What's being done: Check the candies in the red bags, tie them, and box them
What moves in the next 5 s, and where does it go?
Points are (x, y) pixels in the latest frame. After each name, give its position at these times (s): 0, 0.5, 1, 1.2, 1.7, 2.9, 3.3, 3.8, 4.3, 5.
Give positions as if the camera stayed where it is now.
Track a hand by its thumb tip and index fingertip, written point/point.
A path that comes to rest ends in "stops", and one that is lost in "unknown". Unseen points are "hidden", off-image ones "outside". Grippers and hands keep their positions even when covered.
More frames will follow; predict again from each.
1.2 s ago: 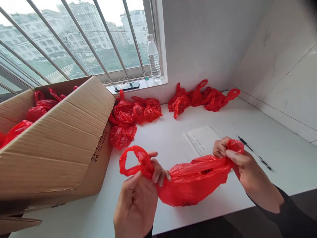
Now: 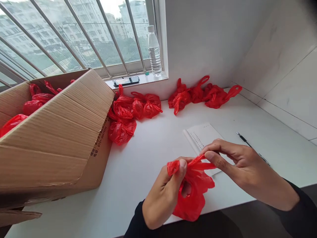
red plastic candy bag: (191, 190) (195, 186) (192, 190) (190, 186) (179, 179) (138, 122) (138, 122) (139, 129) stops
red plastic candy bag: (181, 100) (181, 100) (181, 100) (181, 100) (181, 100) (181, 100) (178, 100) (184, 112) (178, 154) (173, 167)
left hand: (189, 162)/(202, 179) (193, 185)/(199, 192) (181, 174)/(196, 168) (181, 175)/(196, 164) (160, 180)/(167, 166) (139, 122)/(138, 117) (144, 123)/(143, 117) (156, 135)/(157, 130) (177, 161)/(174, 150) (151, 167)/(149, 161)
right hand: (205, 157)/(201, 162) (194, 170)/(178, 155) (186, 169)/(185, 174) (190, 159)/(191, 162) (199, 156)/(195, 160) (144, 125)/(141, 125) (176, 93)/(184, 90) (187, 102)/(186, 101) (186, 146)/(185, 147) (202, 151)/(200, 151)

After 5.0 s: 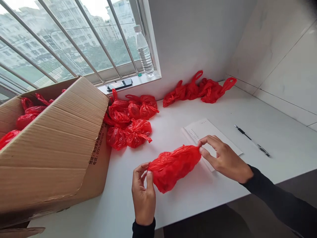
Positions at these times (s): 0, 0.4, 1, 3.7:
red plastic candy bag: (173, 167) (180, 168) (181, 165) (188, 160)
left hand: (151, 170)/(149, 164) (165, 165)/(165, 161) (151, 161)/(149, 163) (177, 171)/(161, 155)
right hand: (200, 149)/(198, 149) (192, 155)/(190, 153) (205, 147)/(207, 152) (191, 163)/(184, 158)

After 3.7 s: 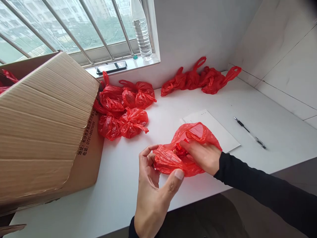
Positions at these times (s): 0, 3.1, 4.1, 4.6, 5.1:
red plastic candy bag: (186, 152) (179, 162) stops
left hand: (176, 165)/(158, 146) (150, 171)/(149, 165) (152, 171)/(152, 165) (156, 168)/(158, 172) (157, 170)/(156, 165)
right hand: (188, 154)/(181, 150) (174, 153)/(184, 155) (188, 160)/(193, 163) (186, 146)/(189, 146) (187, 163)/(192, 167)

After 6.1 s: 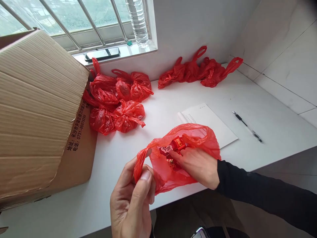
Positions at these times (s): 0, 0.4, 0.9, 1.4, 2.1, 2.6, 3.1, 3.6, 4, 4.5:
red plastic candy bag: (178, 157) (180, 160) (179, 159) (175, 162) (172, 166) (182, 180) (189, 183) (190, 203) (183, 185) (188, 196)
left hand: (150, 168)/(149, 160) (151, 169)/(150, 160) (149, 169)/(152, 169) (107, 177)/(129, 172) (117, 152)/(112, 138) (155, 141)/(162, 140) (186, 164)/(179, 151) (188, 175)/(189, 188) (197, 176)/(193, 157) (179, 153)/(196, 174)
right hand: (184, 163)/(173, 156) (202, 168)/(191, 169) (197, 164)/(189, 168) (215, 133)/(210, 111) (229, 117)/(222, 114) (224, 116)/(223, 120) (196, 148)/(198, 157) (194, 168)/(194, 170) (199, 184)/(183, 190) (200, 171)/(195, 172)

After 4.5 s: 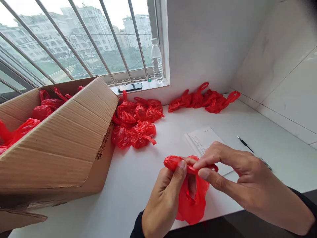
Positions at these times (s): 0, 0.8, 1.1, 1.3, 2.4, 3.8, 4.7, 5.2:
red plastic candy bag: (192, 194) (197, 189) (193, 183) (184, 177) (158, 126) (155, 130) (159, 128) (159, 128)
red plastic candy bag: (179, 102) (179, 102) (179, 102) (179, 102) (179, 102) (179, 102) (171, 143) (179, 173)
left hand: (187, 163)/(199, 181) (183, 175)/(201, 162) (178, 176)/(184, 154) (156, 177)/(160, 164) (161, 150)/(156, 137) (157, 149)/(158, 143) (158, 152)/(153, 142) (176, 178)/(176, 168)
right hand: (200, 176)/(197, 176) (191, 162)/(186, 169) (194, 154)/(192, 161) (207, 156)/(210, 164) (166, 126)/(168, 120) (153, 120)/(153, 115) (176, 150)/(173, 149) (188, 170)/(181, 161)

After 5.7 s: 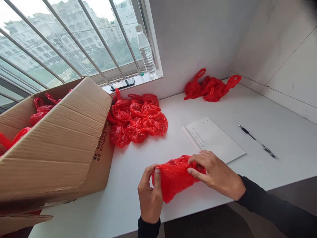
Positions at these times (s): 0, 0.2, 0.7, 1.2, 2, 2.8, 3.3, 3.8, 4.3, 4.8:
red plastic candy bag: (175, 177) (171, 176) (176, 175) (174, 173) (178, 183) (179, 187) (177, 187) (173, 187) (174, 190) (175, 186)
left hand: (156, 169)/(158, 167) (144, 170)/(144, 166) (150, 166)/(150, 162) (166, 181)/(159, 171) (153, 186)/(157, 188) (158, 192)/(153, 178) (154, 191)/(151, 176) (153, 194)/(149, 178) (153, 193)/(151, 178) (155, 191)/(153, 175)
right hand: (191, 167)/(191, 167) (200, 157)/(199, 159) (209, 155)/(210, 163) (171, 185)/(157, 172) (189, 169)/(183, 162) (182, 180)/(175, 177) (179, 185)/(176, 180) (174, 175)/(177, 180) (167, 177)/(165, 171) (174, 194)/(172, 194)

